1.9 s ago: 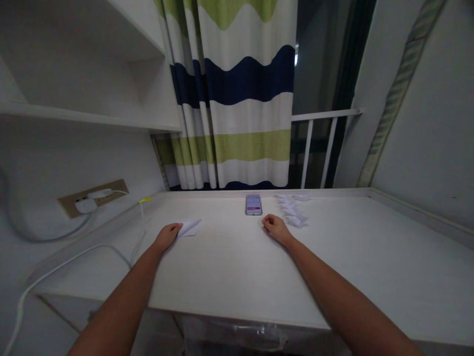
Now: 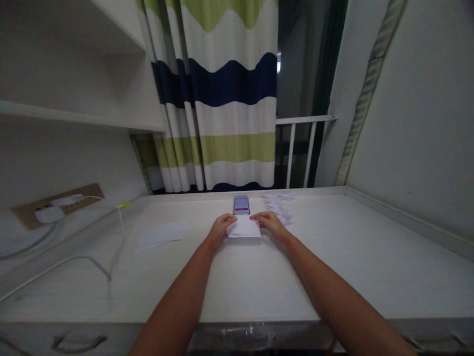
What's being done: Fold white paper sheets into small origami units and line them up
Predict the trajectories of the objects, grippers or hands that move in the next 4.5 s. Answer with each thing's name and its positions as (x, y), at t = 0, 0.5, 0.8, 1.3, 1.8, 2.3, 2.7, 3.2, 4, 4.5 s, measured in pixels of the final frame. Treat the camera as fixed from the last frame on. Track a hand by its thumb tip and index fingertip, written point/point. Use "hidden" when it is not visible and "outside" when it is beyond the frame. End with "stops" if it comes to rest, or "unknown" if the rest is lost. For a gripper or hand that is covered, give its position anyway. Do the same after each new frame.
white paper sheet: (244, 226) (246, 230) (246, 220) (246, 221) (246, 222) (247, 222) (245, 222) (243, 221) (240, 217) (241, 218)
left hand: (236, 221)/(236, 219) (244, 228)/(237, 209) (245, 222)/(245, 219) (244, 223)/(244, 219) (244, 221)/(244, 220) (244, 221)/(244, 220) (242, 220)/(242, 219) (241, 220)/(241, 220) stops
right hand: (255, 219)/(251, 219) (248, 227)/(248, 226) (250, 219)/(253, 218) (250, 221)/(250, 220) (250, 221)/(251, 221) (250, 221)/(254, 223) (251, 220)/(253, 221) (250, 223)/(253, 223) stops

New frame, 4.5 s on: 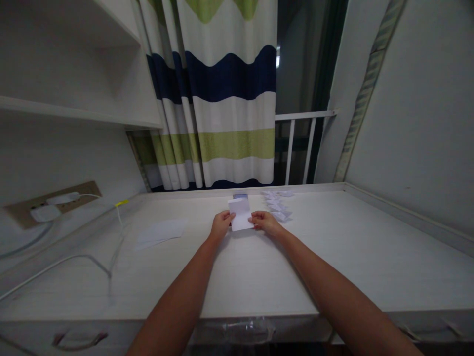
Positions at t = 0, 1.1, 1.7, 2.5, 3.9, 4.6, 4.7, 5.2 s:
white paper sheet: (241, 215) (246, 221) (247, 222) (248, 223) (246, 221) (246, 220) (246, 220) (244, 223)
left hand: (238, 214)/(238, 214) (244, 220)/(242, 220) (244, 221)/(244, 221) (245, 222)/(245, 223) (237, 220)/(241, 218) (237, 220)/(242, 220) (237, 220)/(241, 220) (244, 219)/(244, 222)
right hand: (248, 220)/(251, 218) (252, 213)/(254, 211) (255, 210)/(256, 208) (257, 207)/(258, 208) (255, 216)/(250, 216) (251, 216)/(252, 212) (251, 216)/(253, 212) (248, 220)/(248, 215)

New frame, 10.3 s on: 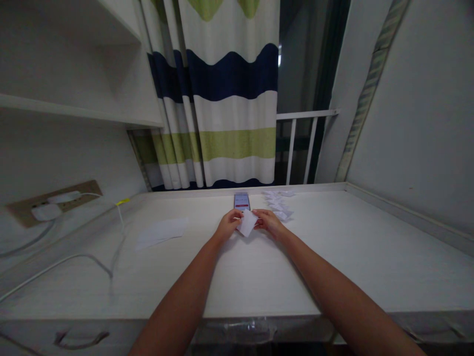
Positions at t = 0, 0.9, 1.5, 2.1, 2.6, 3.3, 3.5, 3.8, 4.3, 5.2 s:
right hand: (251, 212)/(249, 215) (250, 218)/(246, 216) (249, 221)/(249, 216) (247, 224)/(248, 219) (247, 218)/(247, 218) (247, 218)/(244, 218) (249, 218)/(242, 215) (252, 222)/(240, 218) (245, 221)/(242, 222) (246, 220)/(248, 215)

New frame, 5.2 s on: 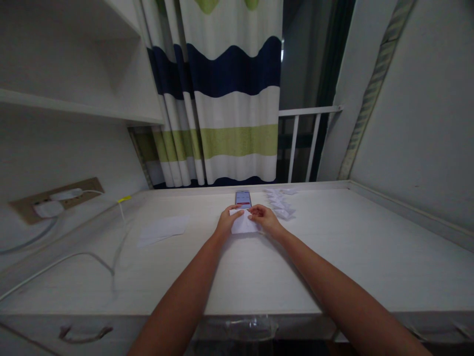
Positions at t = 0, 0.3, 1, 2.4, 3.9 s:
left hand: (245, 212)/(243, 207) (252, 219)/(249, 213) (251, 225)/(250, 219) (246, 220)/(245, 216) (243, 217)/(241, 214)

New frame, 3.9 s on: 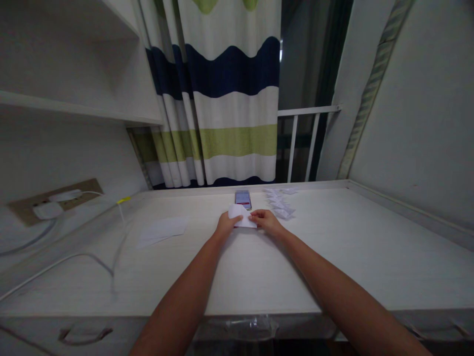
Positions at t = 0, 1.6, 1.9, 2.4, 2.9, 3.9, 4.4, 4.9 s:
white paper sheet: (242, 217) (249, 228) stops
left hand: (243, 217)/(241, 214) (252, 220)/(250, 226) (252, 222)/(248, 231) (253, 225)/(249, 231) (252, 225)/(250, 229) (253, 226)/(248, 231) (253, 225)/(249, 231) (250, 217)/(250, 227)

